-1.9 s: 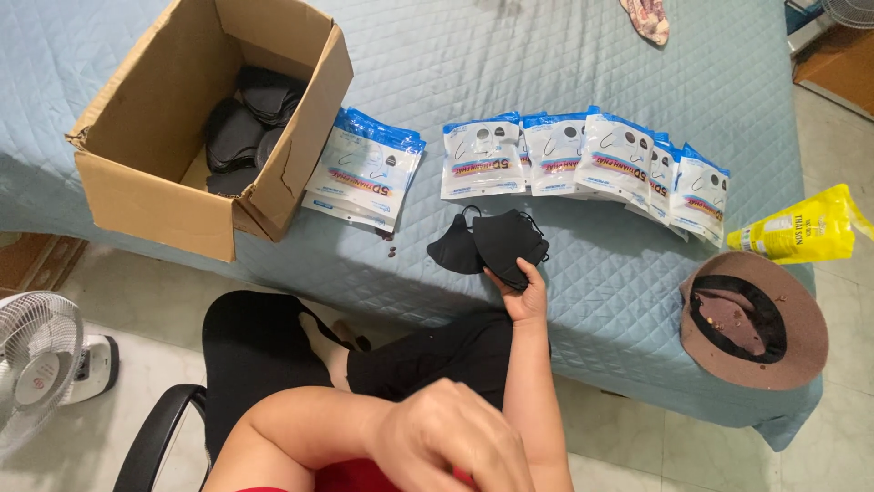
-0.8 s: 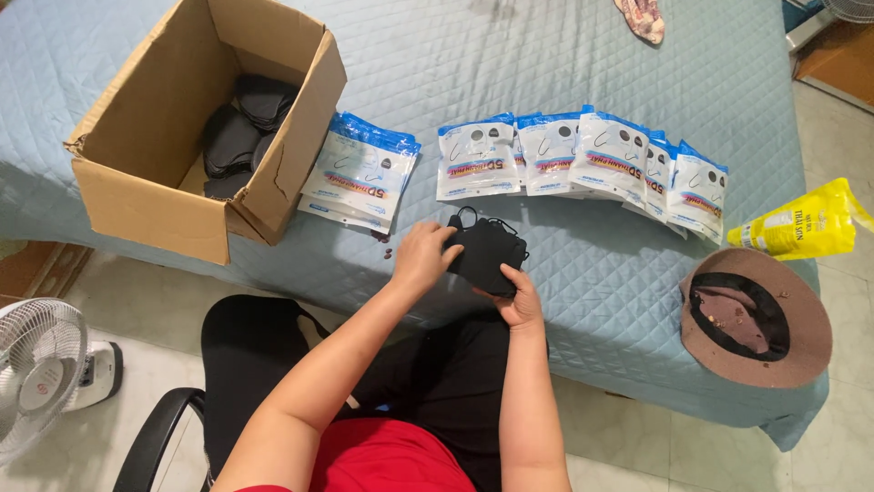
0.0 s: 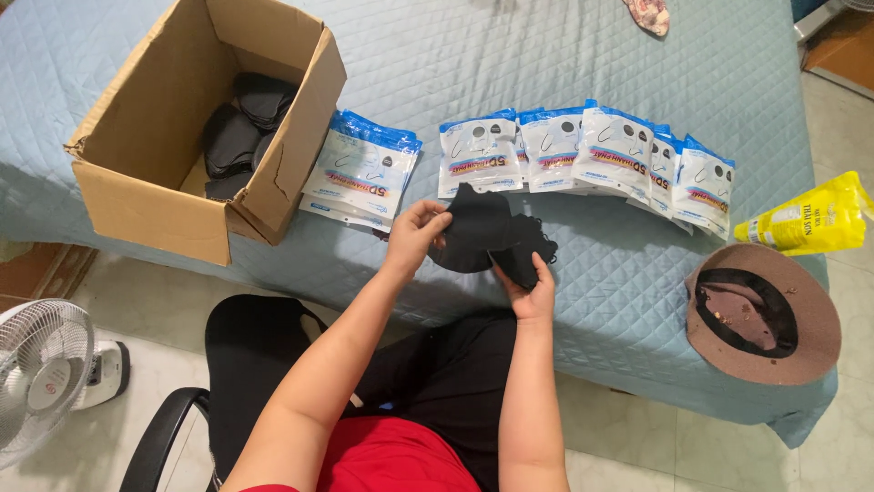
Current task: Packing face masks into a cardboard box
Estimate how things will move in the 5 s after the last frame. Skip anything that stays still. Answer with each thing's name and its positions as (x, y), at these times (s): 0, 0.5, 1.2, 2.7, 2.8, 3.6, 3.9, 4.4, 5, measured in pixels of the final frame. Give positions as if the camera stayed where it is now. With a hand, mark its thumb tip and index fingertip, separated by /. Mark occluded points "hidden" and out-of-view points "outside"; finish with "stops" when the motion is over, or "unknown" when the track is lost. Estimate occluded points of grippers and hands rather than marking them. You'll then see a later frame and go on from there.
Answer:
stack of black face masks: (524, 253) (530, 248) (516, 249) (509, 249) (508, 250) (506, 249) (504, 249) (499, 253) (498, 253)
black face mask: (478, 223) (463, 244) (458, 246) (458, 246) (458, 246) (458, 246) (458, 246) hidden hidden
left hand: (448, 219)/(446, 214) (440, 240)/(440, 230) (440, 240)/(442, 231) (440, 240)/(442, 232) (440, 240)/(442, 232) (441, 240)/(442, 231) (440, 236)/(436, 222) (469, 239)/(462, 226) (459, 234)/(459, 231)
right hand: (534, 251)/(524, 249) (546, 251)/(537, 253) (539, 250)/(525, 249) (534, 250)/(519, 248) (532, 249)/(518, 248) (530, 249)/(515, 246) (528, 249)/(514, 246) (516, 252)/(503, 246) (511, 252)/(503, 246)

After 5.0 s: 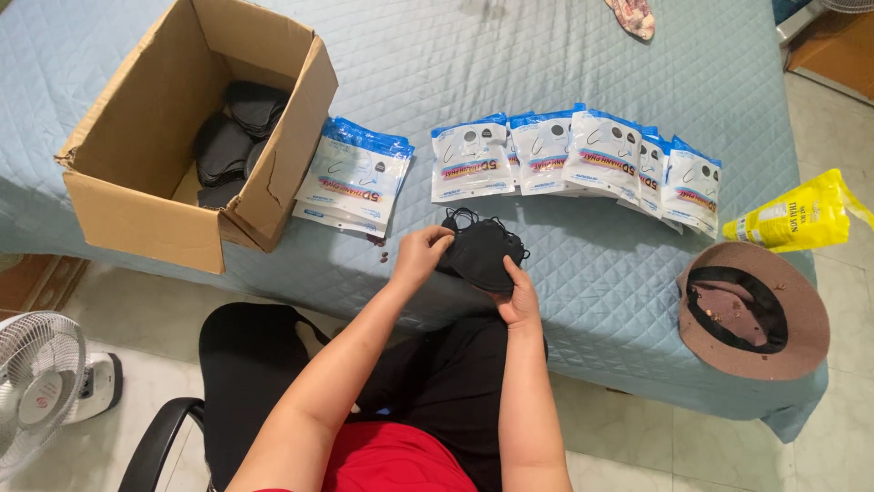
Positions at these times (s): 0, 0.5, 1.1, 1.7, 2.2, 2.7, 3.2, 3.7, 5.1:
stack of black face masks: (492, 256) (494, 256) (531, 250) (516, 250) (514, 251) (511, 251) (508, 250) (501, 250) (525, 252)
black face mask: (482, 253) (482, 252) (455, 244) (455, 246) (455, 246) (455, 246) (455, 246) (455, 246) hidden
black face mask: hidden hidden hidden hidden hidden hidden hidden (499, 249) (473, 224)
left hand: (452, 238)/(453, 234) (456, 245)/(452, 241) (431, 242)/(432, 234) (432, 245)/(435, 236) (434, 245)/(435, 236) (434, 245)/(435, 236) (433, 244)/(435, 236) (432, 239)/(427, 226) (438, 227)/(439, 221)
right hand: (504, 255)/(497, 249) (506, 254)/(498, 249) (551, 255)/(541, 256) (535, 250)/(528, 250) (532, 250)/(526, 251) (532, 250)/(525, 250) (530, 250)/(522, 249) (531, 249)/(518, 248) (544, 249)/(530, 249)

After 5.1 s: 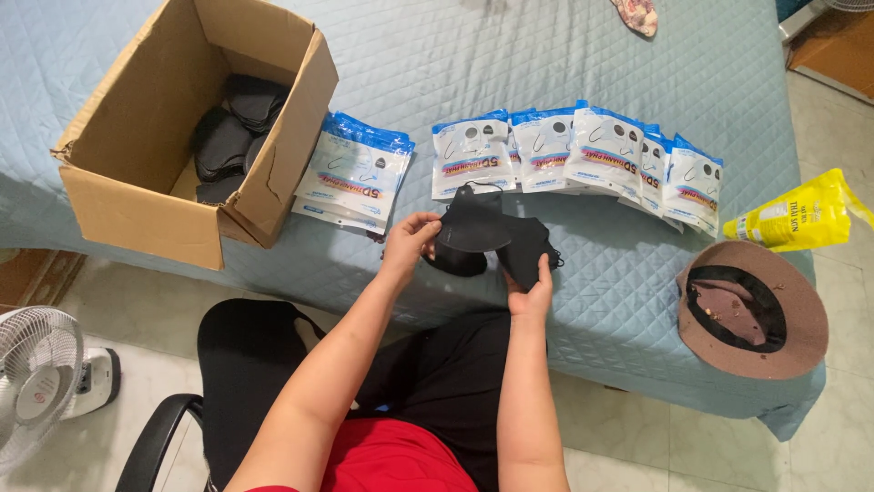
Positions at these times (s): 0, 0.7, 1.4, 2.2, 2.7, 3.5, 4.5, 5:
stack of black face masks: (526, 251) (513, 249) (510, 249) (504, 249) (499, 249) (494, 253) (529, 248) (518, 247)
black face mask: (474, 223) (458, 242) (452, 243) (452, 243) (452, 243) hidden hidden hidden
black face mask: hidden hidden hidden hidden (497, 248) (485, 250) (460, 242) (457, 244)
left hand: (439, 226)/(439, 220) (432, 243)/(434, 238) (433, 241)/(432, 233) (429, 239)/(430, 232) (425, 236)/(429, 228) (458, 248)/(455, 231) (432, 238)/(431, 234) (434, 239)/(435, 232)
right hand: (545, 249)/(531, 249) (536, 246)/(525, 250) (536, 246)/(525, 248) (526, 248)/(519, 249) (518, 248)/(512, 245) (507, 249)/(506, 243) (549, 249)/(537, 251) (537, 248)/(526, 249)

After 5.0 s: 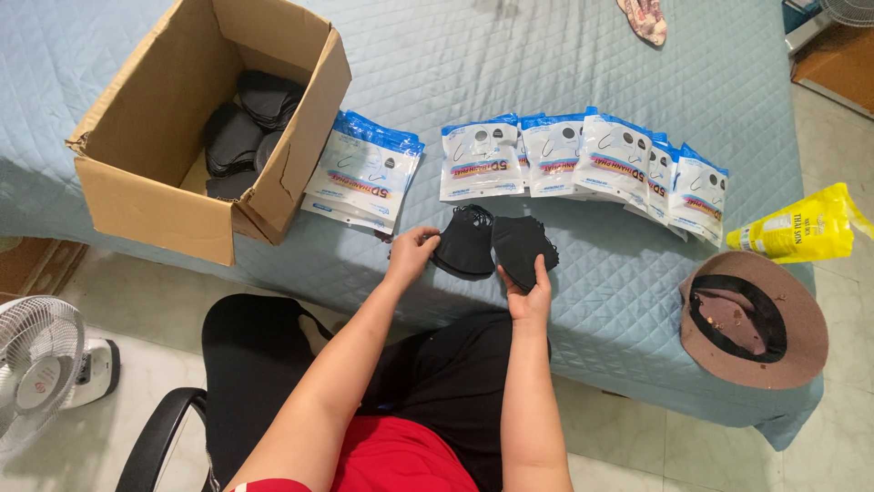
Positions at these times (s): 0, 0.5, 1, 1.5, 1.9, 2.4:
stack of black face masks: (522, 250) (519, 251) (517, 250) (515, 250) (507, 250) (499, 253)
left hand: (438, 239)/(439, 233) (439, 240)/(439, 233) (437, 240)/(438, 233) (437, 241)/(438, 233) (432, 239)/(435, 230) (468, 239)/(461, 221)
right hand: (541, 251)/(530, 253) (538, 252)/(527, 251) (537, 252)/(526, 250) (538, 252)/(526, 251) (532, 253)/(518, 251) (516, 254)/(507, 247)

